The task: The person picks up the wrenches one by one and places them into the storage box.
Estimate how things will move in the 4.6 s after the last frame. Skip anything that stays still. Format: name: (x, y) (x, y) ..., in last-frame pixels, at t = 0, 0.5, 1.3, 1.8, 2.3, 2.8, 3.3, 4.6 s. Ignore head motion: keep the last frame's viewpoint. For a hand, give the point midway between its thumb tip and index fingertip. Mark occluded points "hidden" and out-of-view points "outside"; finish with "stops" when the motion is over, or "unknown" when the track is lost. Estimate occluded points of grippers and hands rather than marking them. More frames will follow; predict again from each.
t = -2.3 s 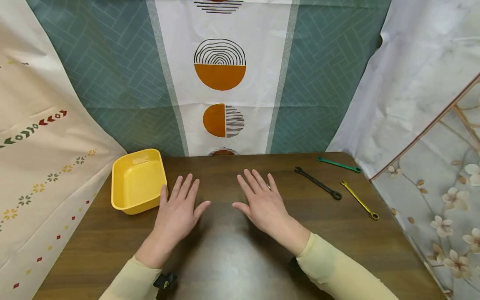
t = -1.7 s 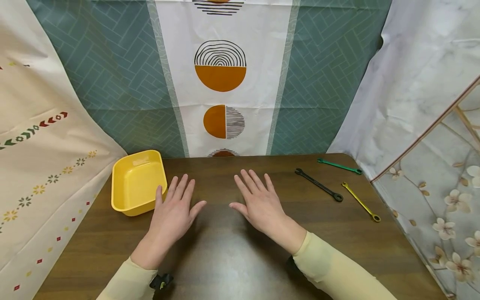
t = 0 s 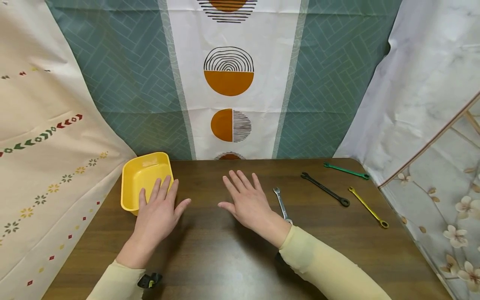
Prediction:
left hand: (180, 192) (172, 192) (162, 192) (155, 193) (152, 194) (148, 195) (145, 196) (143, 200)

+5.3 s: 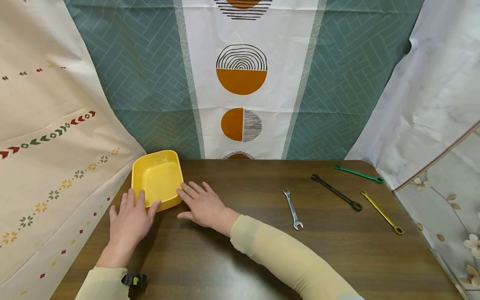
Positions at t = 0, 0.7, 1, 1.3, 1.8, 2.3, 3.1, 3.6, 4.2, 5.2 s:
yellow plastic storage box: (157, 181) (157, 180) (159, 180) (161, 181) (164, 181) (169, 181) (176, 180) (181, 180) (186, 180) (196, 181)
left hand: (147, 197) (147, 196) (148, 197) (150, 197) (153, 197) (158, 197) (166, 196) (169, 196) (175, 195) unknown

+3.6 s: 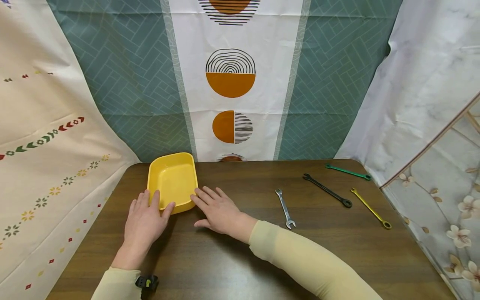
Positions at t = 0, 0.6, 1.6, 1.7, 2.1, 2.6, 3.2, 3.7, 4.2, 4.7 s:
yellow plastic storage box: (173, 183) (179, 183) (188, 183) (189, 183) (192, 184) (196, 184) (202, 184) (206, 184) (212, 184) (217, 186)

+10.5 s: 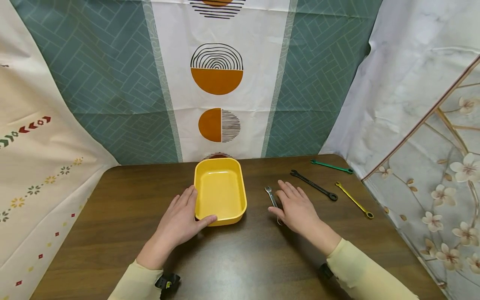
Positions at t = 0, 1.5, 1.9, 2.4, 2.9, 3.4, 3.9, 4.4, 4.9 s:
right hand: (271, 204) (276, 209) (277, 207) (278, 207) (280, 208) (280, 208) (281, 213) (280, 211) (274, 209)

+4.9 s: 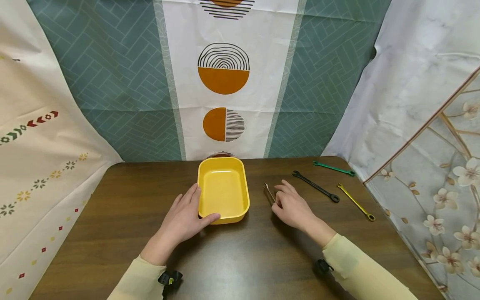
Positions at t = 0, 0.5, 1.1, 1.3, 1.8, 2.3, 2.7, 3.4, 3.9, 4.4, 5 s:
silver open-end wrench: (274, 200) (269, 195) (260, 192) (255, 190) (242, 189) (230, 189) (224, 190) (217, 191) (216, 192) (215, 194) (211, 196)
right hand: (277, 209) (271, 204) (261, 198) (257, 197) (243, 196) (231, 196) (225, 196) (216, 195) (215, 194) (215, 196) (212, 198)

